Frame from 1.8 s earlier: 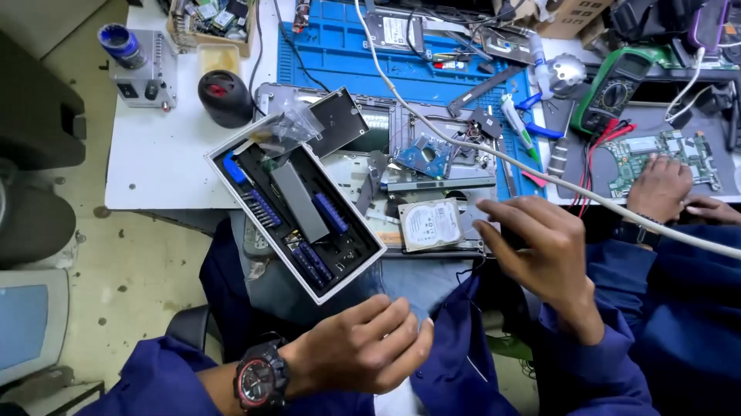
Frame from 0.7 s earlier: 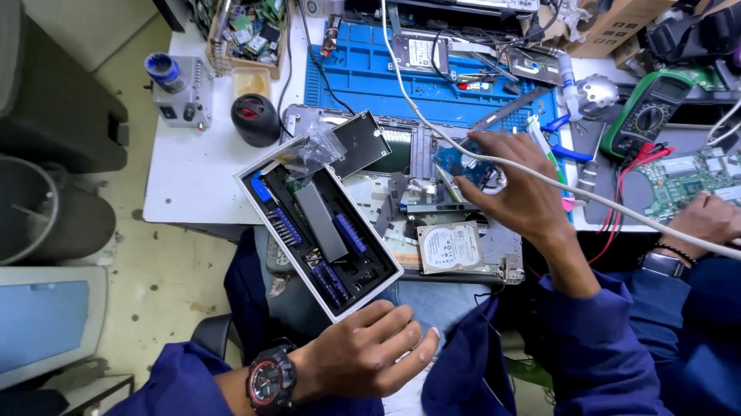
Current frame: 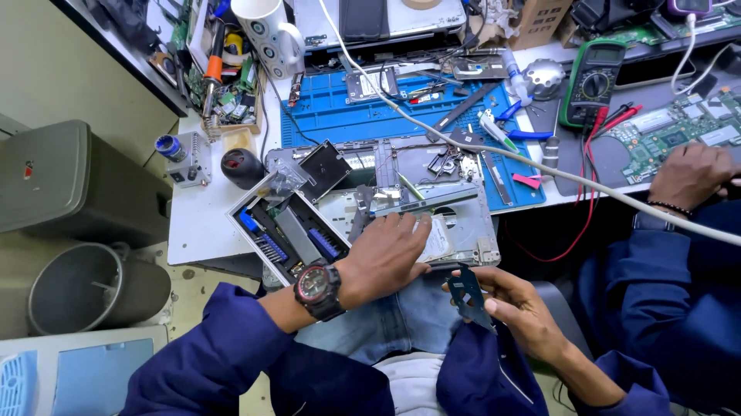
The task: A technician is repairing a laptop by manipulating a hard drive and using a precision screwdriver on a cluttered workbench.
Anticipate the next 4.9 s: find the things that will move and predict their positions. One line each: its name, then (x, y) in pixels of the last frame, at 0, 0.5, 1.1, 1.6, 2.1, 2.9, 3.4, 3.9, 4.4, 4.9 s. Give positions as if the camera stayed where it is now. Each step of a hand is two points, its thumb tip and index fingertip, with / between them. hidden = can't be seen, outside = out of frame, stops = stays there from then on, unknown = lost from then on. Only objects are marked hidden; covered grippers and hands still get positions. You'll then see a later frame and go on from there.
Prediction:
2.5-inch laptop hard drive: (430, 237) (433, 239) (364, 267) (362, 269) (370, 272) (363, 259) (360, 274) (356, 273) (343, 282) (352, 270)
blue hard drive circuit board: (469, 297) (480, 295) (457, 286) (422, 243) (421, 272) (410, 259) (393, 241) (365, 271) (359, 288) (363, 283)
left hand: (428, 269)/(428, 214) (432, 264)/(431, 215) (328, 277)/(345, 226) (321, 251)/(352, 232) (328, 245)/(361, 247) (354, 298)/(342, 239) (364, 307)/(348, 236) (360, 310)/(351, 239) (342, 301)/(354, 234) (362, 291)/(356, 233)
right hand: (483, 302)/(456, 275) (497, 300)/(468, 269) (482, 306)/(467, 235) (430, 269)/(424, 231) (448, 277)/(446, 250) (430, 268)/(427, 231) (430, 244)/(431, 244) (395, 306)/(380, 290) (391, 332)/(392, 302) (390, 333)/(400, 261)

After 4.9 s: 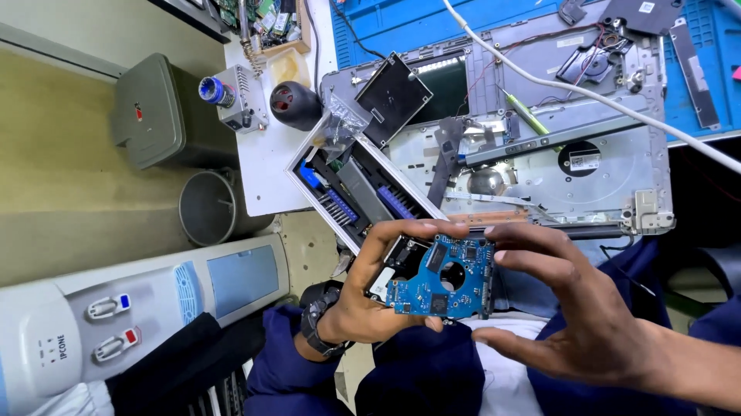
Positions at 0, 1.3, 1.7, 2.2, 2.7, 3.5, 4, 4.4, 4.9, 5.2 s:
2.5-inch laptop hard drive: (426, 275) (445, 262) (445, 265) stops
left hand: (438, 325)/(430, 231) (461, 312)/(433, 231) (465, 315)/(439, 232) (466, 318)/(440, 234) (467, 319)/(441, 236) (466, 318)/(440, 235) stops
right hand: (481, 342)/(501, 256) (472, 320)/(463, 265) (470, 316)/(458, 263) (469, 317)/(459, 265) (469, 319)/(459, 265) (469, 319)/(467, 257) (466, 321)/(470, 251) (468, 319)/(472, 248) stops

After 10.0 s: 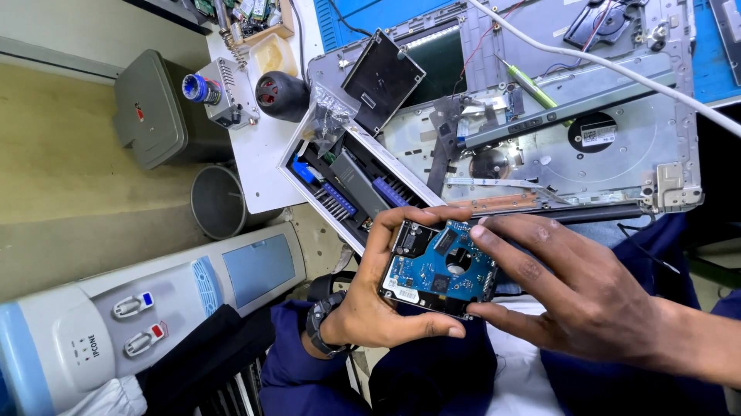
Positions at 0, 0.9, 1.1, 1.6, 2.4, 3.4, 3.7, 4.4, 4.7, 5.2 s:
2.5-inch laptop hard drive: (439, 268) (405, 279) (405, 280) (398, 286) (407, 307) (419, 274) (410, 277) (445, 271) (448, 271) (461, 255)
blue hard drive circuit board: (449, 265) (487, 271) (494, 260) (481, 268) (470, 278) (450, 265) (446, 265) (456, 270) (459, 270) (467, 257)
left hand: (458, 330)/(432, 221) (421, 336)/(408, 220) (416, 334)/(411, 227) (413, 348)/(396, 232) (417, 368)/(403, 247) (435, 337)/(415, 221) (433, 339)/(407, 227) (428, 339)/(412, 238) (429, 332)/(411, 239) (432, 266)/(430, 217)
right hand: (471, 315)/(476, 234) (542, 267)/(478, 277) (549, 219)/(479, 230) (539, 228)/(488, 279) (512, 249)/(507, 255) (480, 318)/(472, 251) (473, 313)/(465, 249) (494, 270)/(491, 231) (497, 266)/(495, 230) (505, 265)/(508, 229)

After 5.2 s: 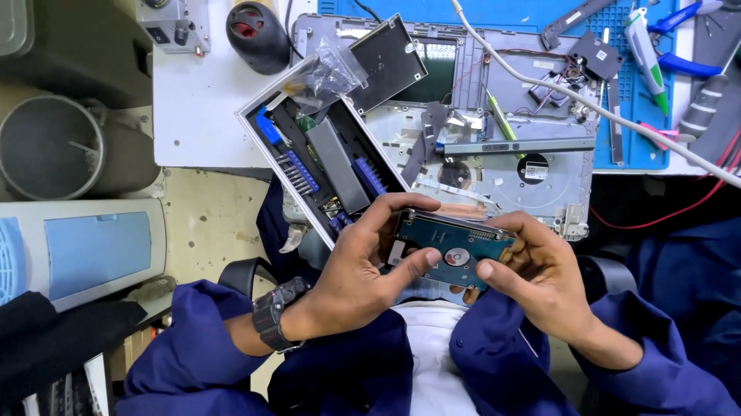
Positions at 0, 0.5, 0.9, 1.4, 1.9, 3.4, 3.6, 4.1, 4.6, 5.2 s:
2.5-inch laptop hard drive: (448, 250) (444, 250) (447, 247) (442, 246) (442, 243) (404, 323) (370, 310) (351, 298) (350, 293) (346, 294)
blue hard drive circuit board: (455, 252) (450, 251) (453, 250) (448, 247) (447, 243) (406, 314) (372, 300) (352, 288) stops
green precision screwdriver: (501, 119) (501, 119) (501, 119) (501, 119) (501, 119) (501, 119) (501, 119) (491, 108) (504, 82) (485, 207)
left hand: (437, 254)/(436, 206) (437, 252)/(427, 214) (425, 240)/(433, 209) (416, 232)/(432, 207) (431, 248)/(431, 204) (412, 338)/(421, 296) (381, 329)/(389, 285) (361, 313)/(365, 273) (361, 306)/(369, 261) (362, 310)/(365, 271)
right hand: (480, 265)/(481, 234) (489, 258)/(476, 233) (488, 256)/(474, 231) (478, 263)/(472, 234) (471, 265)/(460, 224) (524, 161)/(524, 140) (506, 113)/(525, 105) (489, 115)/(498, 114) (497, 91)/(509, 96) (479, 217)/(472, 216)

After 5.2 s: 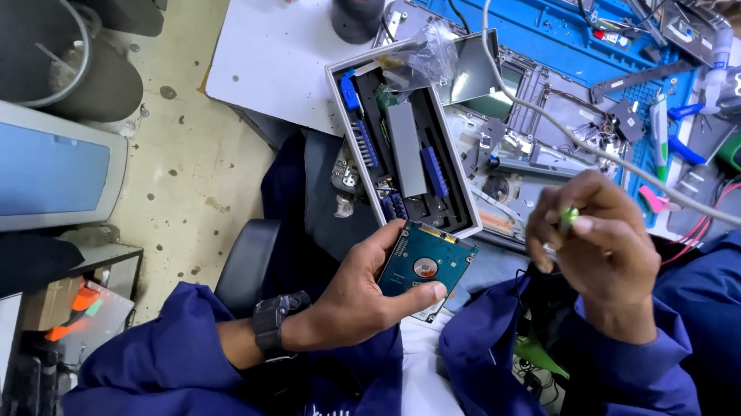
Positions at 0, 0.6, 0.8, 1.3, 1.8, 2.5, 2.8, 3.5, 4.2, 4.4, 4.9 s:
2.5-inch laptop hard drive: (424, 272) (434, 276) (436, 275) (444, 276) (452, 274) (446, 278) (433, 276) (455, 206) (443, 192) stops
blue hard drive circuit board: (427, 262) (436, 272) (438, 274) (446, 278) (453, 277) (447, 281) (435, 273) (461, 195) (449, 182) stops
green precision screwdriver: (566, 220) (497, 262) (498, 261) (494, 279) (498, 275) (488, 274) (539, 251) (646, 8) (563, 21) (560, 26) (653, 47)
left hand: (444, 288)/(442, 254) (452, 292)/(443, 251) (452, 289)/(446, 247) (437, 273)/(452, 255) (439, 281)/(454, 256) (441, 286)/(449, 262) (438, 274)/(437, 259) (466, 184)/(473, 182) (449, 171)/(459, 164) (448, 171)/(461, 165) (452, 174)/(464, 169)
right hand: (575, 225)/(565, 223) (474, 267)/(479, 264) (475, 271)/(470, 257) (473, 287)/(472, 267) (474, 276)/(474, 275) (464, 288)/(461, 270) (526, 255)/(524, 251) (636, 9)/(626, 7) (570, 27)/(568, 13) (566, 31)/(571, 15) (649, 42)/(652, 33)

